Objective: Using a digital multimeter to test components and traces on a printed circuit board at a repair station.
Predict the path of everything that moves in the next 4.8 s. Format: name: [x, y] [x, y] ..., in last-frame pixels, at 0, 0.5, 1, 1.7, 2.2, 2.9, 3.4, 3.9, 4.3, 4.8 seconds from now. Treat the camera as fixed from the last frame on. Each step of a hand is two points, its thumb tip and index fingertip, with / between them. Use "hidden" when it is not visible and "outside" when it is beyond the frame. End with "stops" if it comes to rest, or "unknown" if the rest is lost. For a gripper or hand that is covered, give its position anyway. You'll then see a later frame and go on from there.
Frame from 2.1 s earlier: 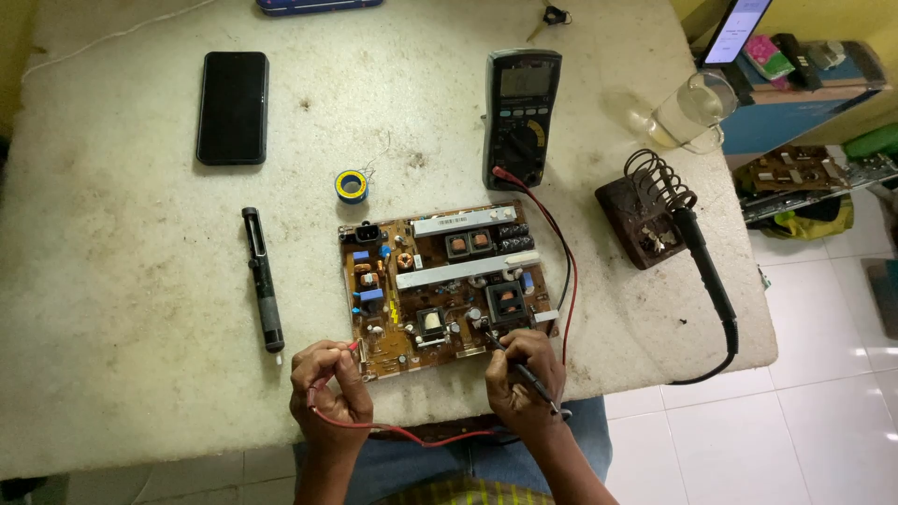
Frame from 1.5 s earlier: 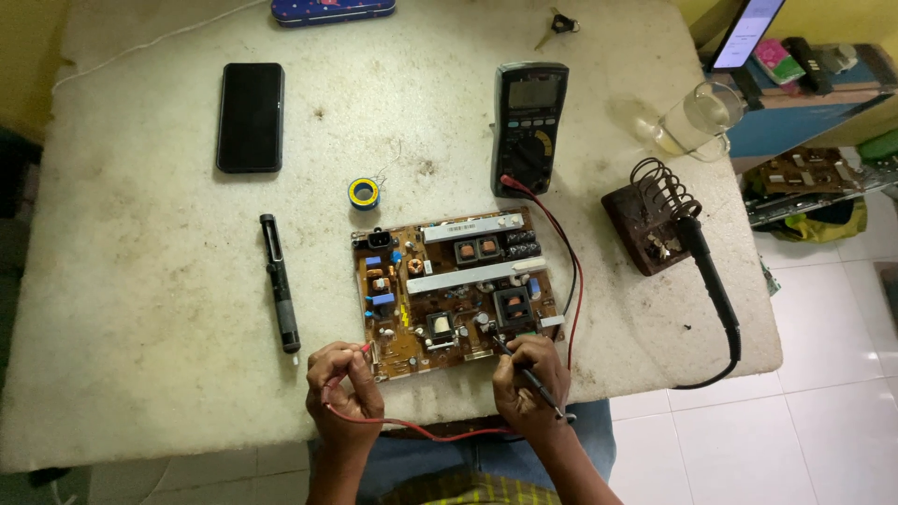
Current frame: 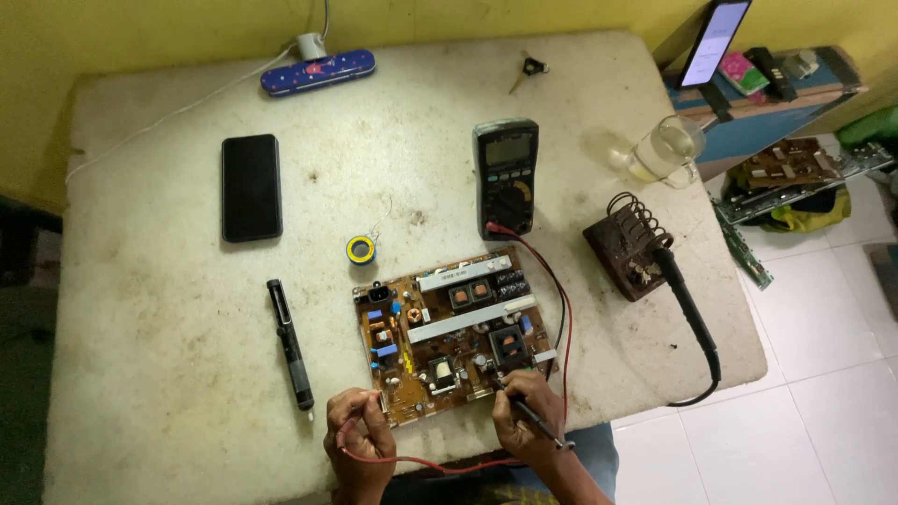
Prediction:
red multimeter probe: [356, 414] [354, 412] [356, 417] [354, 417] [353, 417] [351, 416] [355, 364] [393, 329] stops
black multimeter probe: [529, 412] [530, 416] [536, 417] [535, 391] [537, 392] [536, 393] [537, 396] [538, 401] [516, 353] [463, 299]
left hand: [369, 402]/[367, 394] [368, 398]/[367, 395] [370, 402]/[367, 397] [369, 402]/[366, 397] [368, 403]/[364, 398] [366, 401]/[362, 397] [368, 352]/[364, 347] [408, 316]/[406, 314] stops
right hand: [502, 394]/[507, 393] [500, 395]/[505, 394] [506, 393]/[512, 395] [509, 382]/[510, 384] [508, 383]/[511, 382] [509, 384]/[512, 384] [509, 386]/[513, 384] [510, 388]/[515, 386] [485, 339]/[493, 342] [435, 304]/[442, 295]

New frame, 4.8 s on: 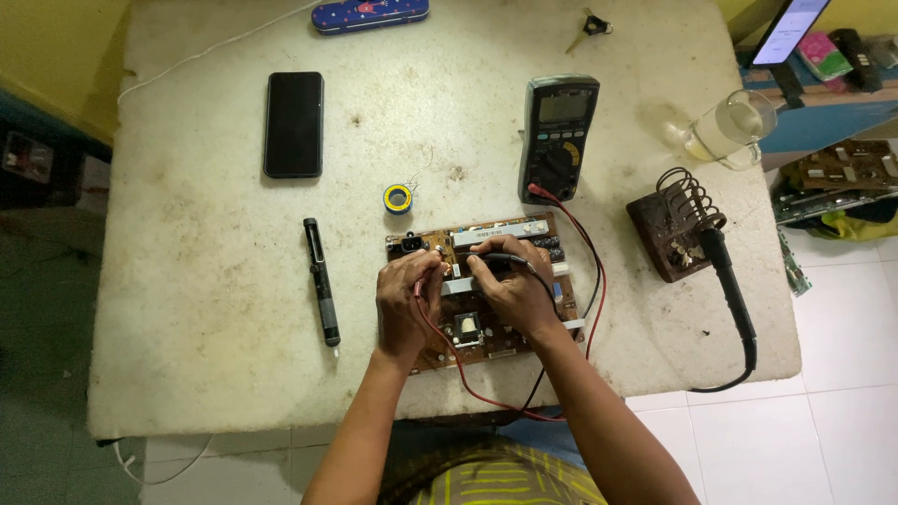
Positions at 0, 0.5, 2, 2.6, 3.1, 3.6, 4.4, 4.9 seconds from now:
red multimeter probe: [427, 276] [429, 277] [432, 274] [430, 273] [430, 275] [431, 274] [407, 252] [415, 252]
black multimeter probe: [500, 257] [494, 260] [499, 266] [497, 265] [494, 264] [637, 289] [509, 247] [474, 225]
left hand: [446, 266]/[440, 263] [453, 265]/[447, 262] [451, 265]/[445, 266] [451, 265]/[445, 266] [451, 266]/[445, 266] [450, 267]/[444, 266] [428, 242]/[422, 240] [435, 242]/[428, 244]
right hand: [470, 259]/[479, 251] [466, 262]/[473, 255] [470, 264]/[474, 257] [469, 263]/[475, 259] [469, 265]/[474, 259] [612, 269]/[625, 273] [471, 245]/[487, 238] [447, 231]/[457, 223]

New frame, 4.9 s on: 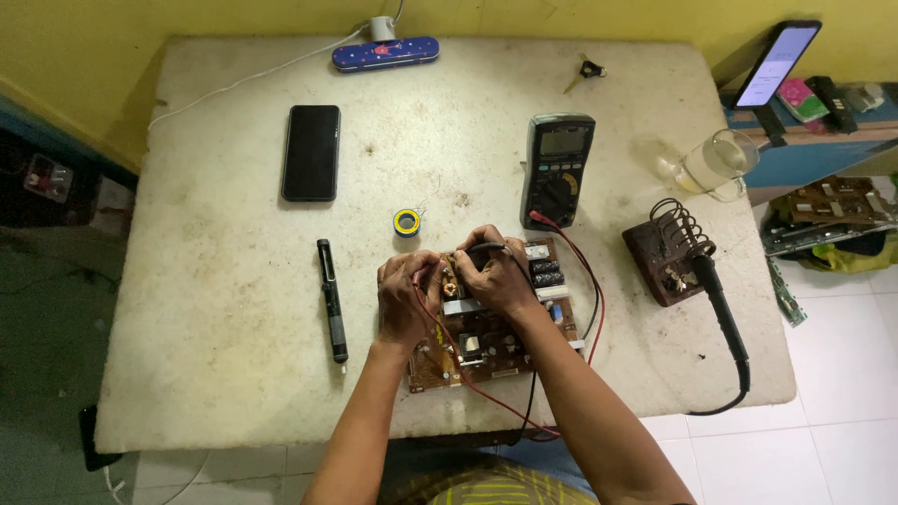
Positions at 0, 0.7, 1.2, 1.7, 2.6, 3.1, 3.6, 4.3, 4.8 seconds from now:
red multimeter probe: [424, 272] [426, 271] [424, 270] [414, 261] [420, 246] stops
left hand: [443, 264]/[437, 265] [444, 264]/[440, 266] [443, 263]/[438, 266] [434, 254]/[430, 254] [437, 238]/[428, 239] stops

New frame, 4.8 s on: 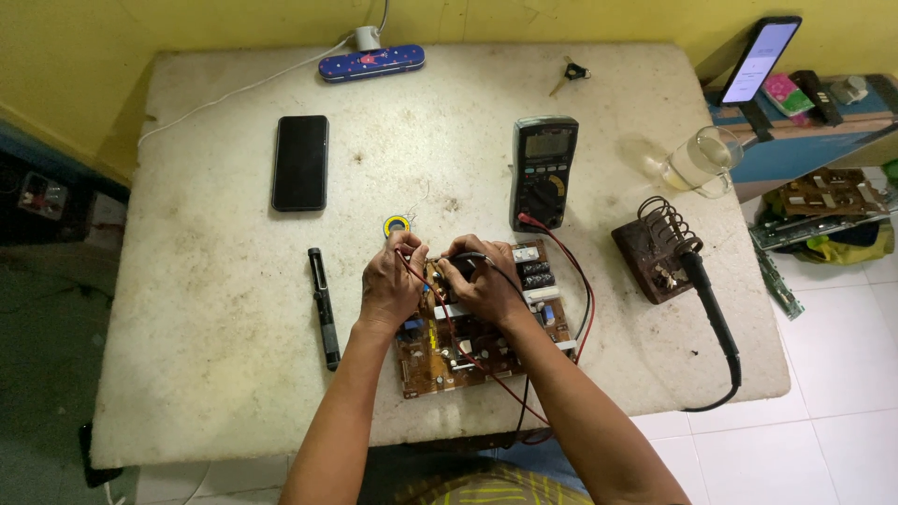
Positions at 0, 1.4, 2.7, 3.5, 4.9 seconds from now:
red multimeter probe: [406, 254] [368, 399] [415, 305] [452, 305] [453, 280]
black multimeter probe: [464, 255] [617, 323] [582, 377] [594, 371] [557, 416]
left hand: [424, 245]/[416, 246] [385, 374]/[380, 370] [423, 304]/[419, 281] [468, 307]/[458, 289] [455, 266]/[466, 250]
right hand: [439, 263]/[449, 254] [593, 310]/[607, 311] [551, 382]/[573, 336] [565, 359]/[566, 338] [526, 397]/[523, 385]

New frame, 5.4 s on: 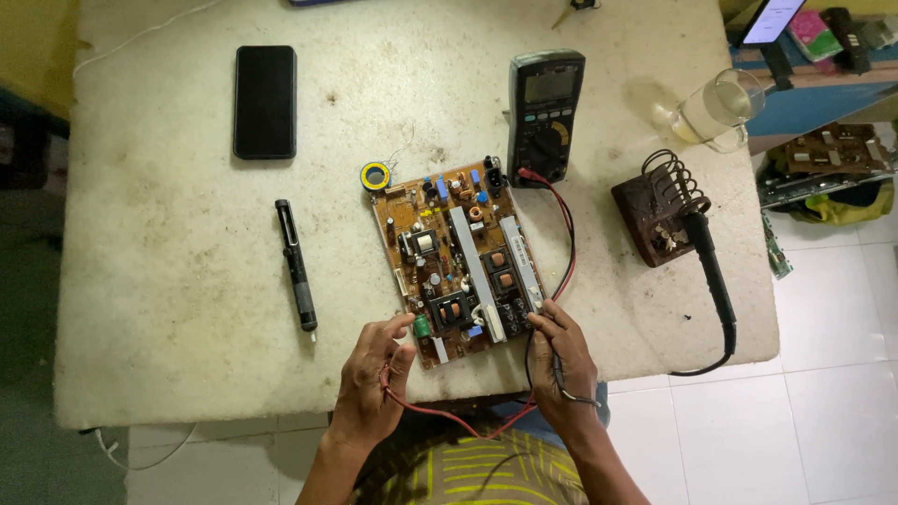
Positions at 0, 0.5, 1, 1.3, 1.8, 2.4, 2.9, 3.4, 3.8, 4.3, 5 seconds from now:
red multimeter probe: [390, 359] [436, 348] [376, 395] [384, 370] [443, 353] [430, 355] [453, 356] stops
black multimeter probe: [556, 362] [555, 320] [541, 372] [561, 345] [535, 341] [529, 346] [522, 346] [522, 345] [522, 345] [521, 345] [533, 345]
brown printed circuit board: [459, 264] [459, 259] [441, 295] stops
left hand: [407, 349]/[413, 317] [459, 350]/[430, 360] [407, 393]/[374, 401] [393, 369]/[403, 347] [453, 358]/[443, 347] [448, 360]/[445, 346] [468, 358]/[464, 347] stops
right hand: [538, 338]/[530, 318] [524, 301]/[543, 293] [508, 361]/[514, 342] [544, 343]/[548, 328] [504, 349]/[515, 337] [502, 351]/[510, 342] [498, 350]/[505, 343] [495, 349]/[504, 341] [496, 349]/[503, 341] [494, 349]/[501, 342] [505, 348]/[510, 338]

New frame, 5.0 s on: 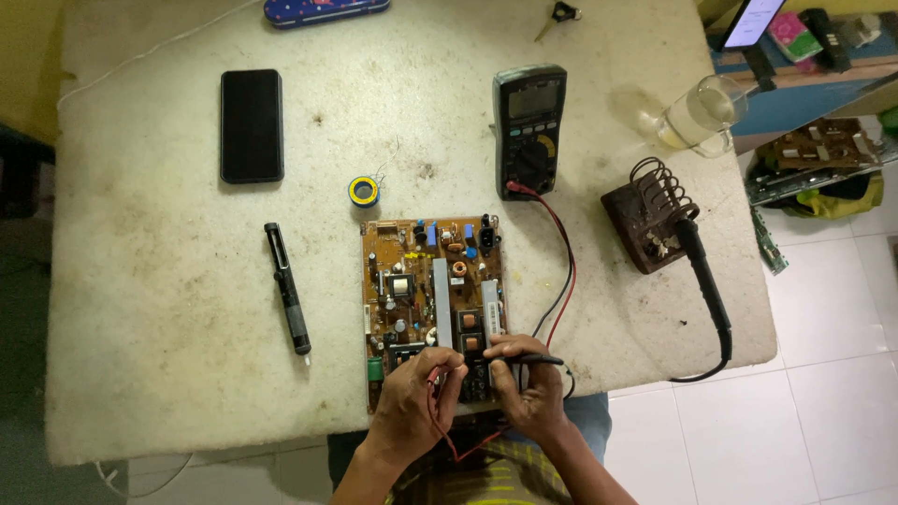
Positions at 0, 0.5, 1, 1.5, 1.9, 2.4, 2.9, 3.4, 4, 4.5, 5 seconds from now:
red multimeter probe: [442, 372] [448, 367] [454, 366] [454, 366] [453, 369] [448, 364] [445, 360] [449, 360] [424, 347] [449, 347] [456, 346]
black multimeter probe: [528, 359] [527, 355] [519, 354] [512, 354] [513, 355] [507, 351] [510, 352] [511, 350] [533, 359] [511, 378] [508, 382]
left hand: [462, 375]/[459, 361] [469, 369]/[467, 362] [472, 370]/[469, 361] [473, 369]/[469, 364] [472, 370]/[469, 366] [470, 359]/[466, 363] [471, 357]/[465, 361] [472, 357]/[465, 362] [448, 350]/[444, 342] [462, 349]/[457, 341] [464, 347]/[460, 343]
right hand: [499, 364]/[504, 354] [501, 361]/[500, 351] [496, 365]/[495, 354] [489, 364]/[488, 356] [493, 366]/[491, 358] [494, 362]/[489, 354] [496, 361]/[489, 353] [496, 362]/[493, 352] [503, 361]/[510, 352] [477, 373]/[482, 370] [475, 375]/[476, 369]

